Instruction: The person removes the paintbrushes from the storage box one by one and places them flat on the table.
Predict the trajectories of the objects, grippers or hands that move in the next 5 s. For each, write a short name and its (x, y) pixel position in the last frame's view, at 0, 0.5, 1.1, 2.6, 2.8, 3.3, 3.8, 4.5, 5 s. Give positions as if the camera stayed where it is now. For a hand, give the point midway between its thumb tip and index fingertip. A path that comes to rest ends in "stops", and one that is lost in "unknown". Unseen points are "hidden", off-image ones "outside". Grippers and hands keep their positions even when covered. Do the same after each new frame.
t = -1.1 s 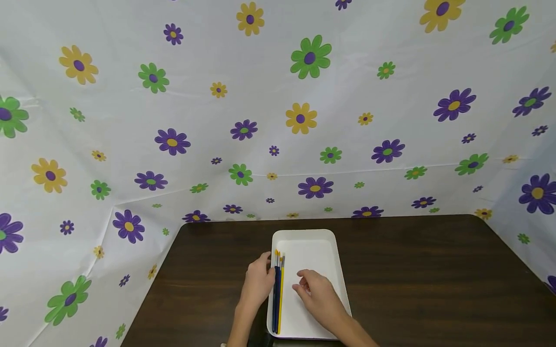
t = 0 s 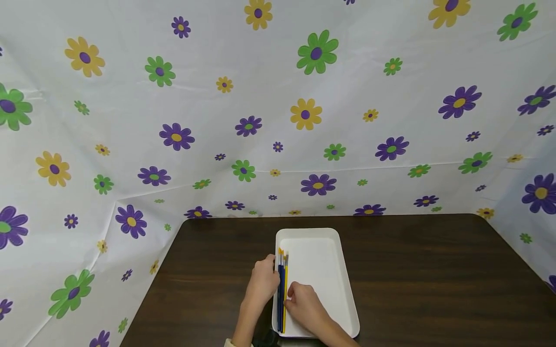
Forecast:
yellow paintbrush: (286, 293) (288, 293) (290, 292) (297, 293) (304, 281) (332, 248) (357, 245) (369, 255) (370, 265)
right hand: (290, 303) (294, 303) (296, 304) (303, 306) (309, 295) (339, 264) (365, 259) (379, 269) (379, 277)

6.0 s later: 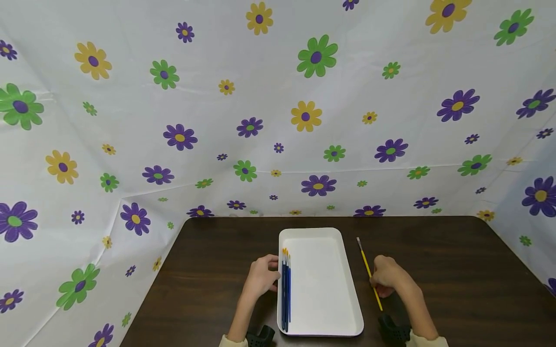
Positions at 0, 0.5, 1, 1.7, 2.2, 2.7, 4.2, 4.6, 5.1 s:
bright blue paintbrush: (290, 288) (290, 288) (290, 288) (290, 288) (290, 288) (290, 288) (296, 287) (299, 289) (304, 277)
right hand: (378, 284) (376, 279) (363, 266) (320, 270) (298, 293) (295, 298) (304, 302) (305, 303) (312, 292)

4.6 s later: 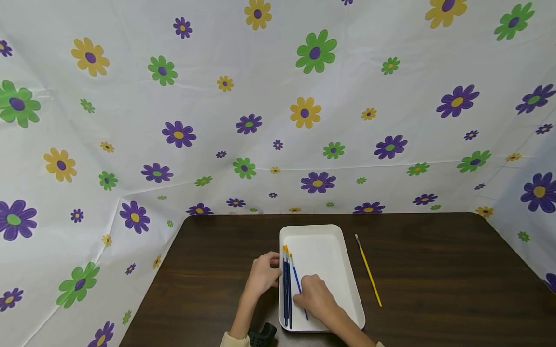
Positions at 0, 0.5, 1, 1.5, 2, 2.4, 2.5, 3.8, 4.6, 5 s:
bright blue paintbrush: (299, 286) (303, 274) (316, 257) (333, 248) (359, 250) (365, 258) (369, 260) (371, 269) stops
right hand: (305, 300) (312, 289) (325, 273) (342, 264) (368, 265) (375, 269) (379, 271) (383, 277) (378, 269) (362, 262)

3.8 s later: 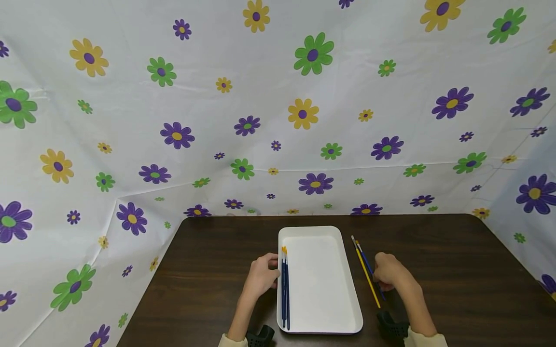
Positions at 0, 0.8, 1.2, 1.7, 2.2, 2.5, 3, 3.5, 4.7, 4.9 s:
right hand: (380, 278) (376, 270) (360, 263) (340, 264) (312, 277) (302, 287) (293, 299) (293, 299) (300, 299) (302, 302)

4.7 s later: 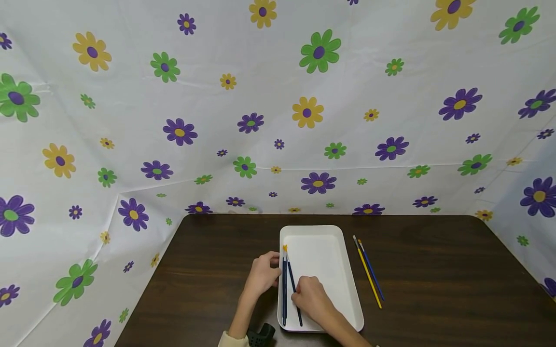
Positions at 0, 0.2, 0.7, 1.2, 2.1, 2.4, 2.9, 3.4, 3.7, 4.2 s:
thin dark navy paintbrush: (294, 285) (294, 286) (297, 285) (299, 282) (303, 273) (309, 265) (320, 257) (334, 251) (343, 248) (353, 249)
right hand: (301, 299) (303, 301) (304, 301) (308, 297) (312, 288) (319, 281) (330, 272) (342, 264) (350, 261) (360, 262)

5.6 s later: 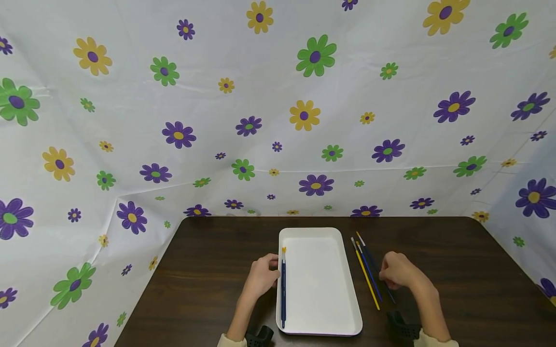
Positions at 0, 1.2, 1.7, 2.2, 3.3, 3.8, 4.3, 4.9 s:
right hand: (387, 278) (389, 281) (384, 271) (375, 264) (331, 274) (306, 288) (294, 300) (289, 302)

